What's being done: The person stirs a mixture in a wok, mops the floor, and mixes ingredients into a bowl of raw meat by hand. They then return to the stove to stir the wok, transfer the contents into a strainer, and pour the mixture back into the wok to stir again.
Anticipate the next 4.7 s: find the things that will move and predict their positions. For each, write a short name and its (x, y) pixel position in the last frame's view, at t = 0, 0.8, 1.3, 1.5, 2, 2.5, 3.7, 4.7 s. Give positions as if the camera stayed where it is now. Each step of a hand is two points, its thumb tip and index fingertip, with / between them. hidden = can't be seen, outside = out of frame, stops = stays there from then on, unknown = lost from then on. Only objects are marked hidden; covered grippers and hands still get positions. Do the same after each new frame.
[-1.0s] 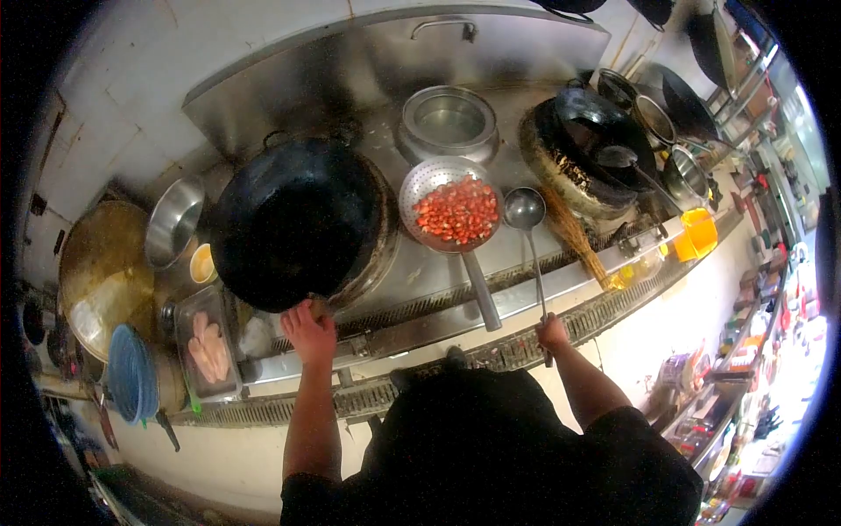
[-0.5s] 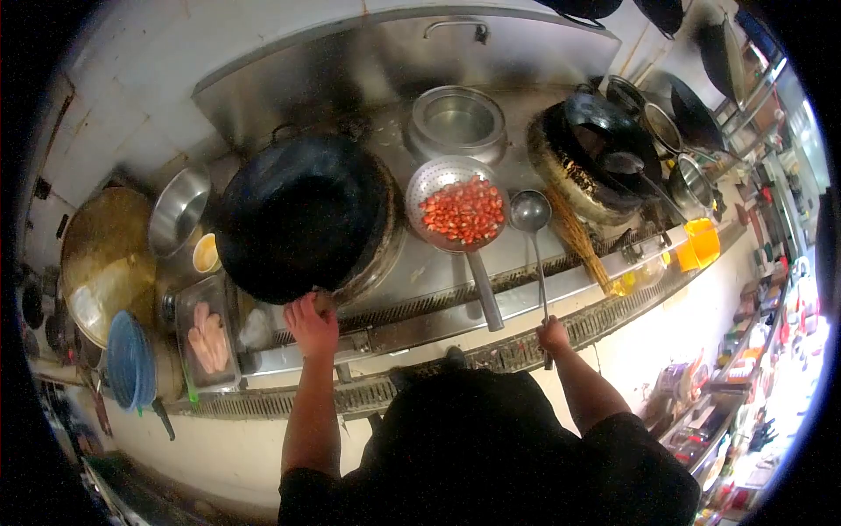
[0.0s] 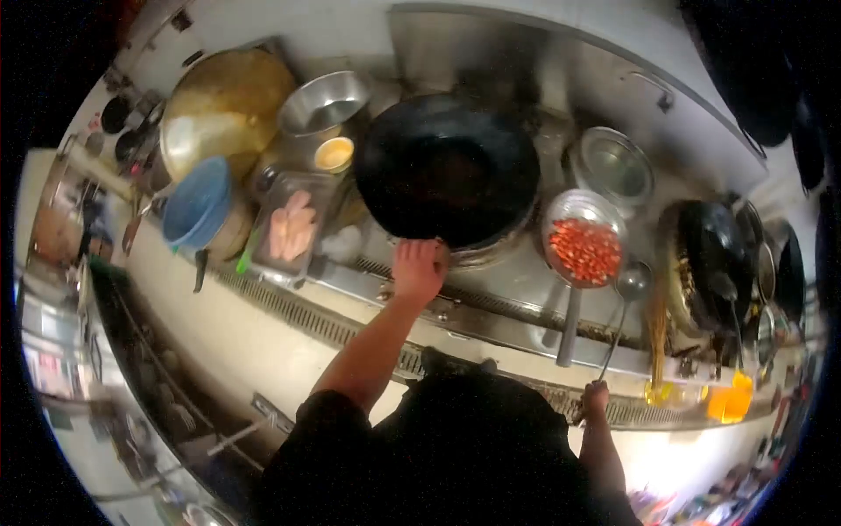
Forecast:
small steel bowl: (267, 178) (267, 178) (267, 178) (267, 178) (272, 175) (295, 110) (685, 505) (752, 481)
long-handled steel ladle: (623, 316) (623, 315) (629, 314) (618, 326) (604, 335) (612, 327) hidden hidden
left hand: (437, 260)/(435, 245) (435, 264)/(430, 243) (320, 234)/(306, 222) (281, 197)/(272, 196) (274, 190)/(270, 195) (288, 132)/(287, 131) (680, 491)/(680, 488) (753, 471)/(754, 469)
right hand: (583, 390)/(587, 388) (586, 384)/(592, 380) (592, 387)/(605, 386) (589, 392)/(602, 403) (552, 419)/(570, 420) (522, 443)/(538, 442) outside (708, 521)/(705, 523)

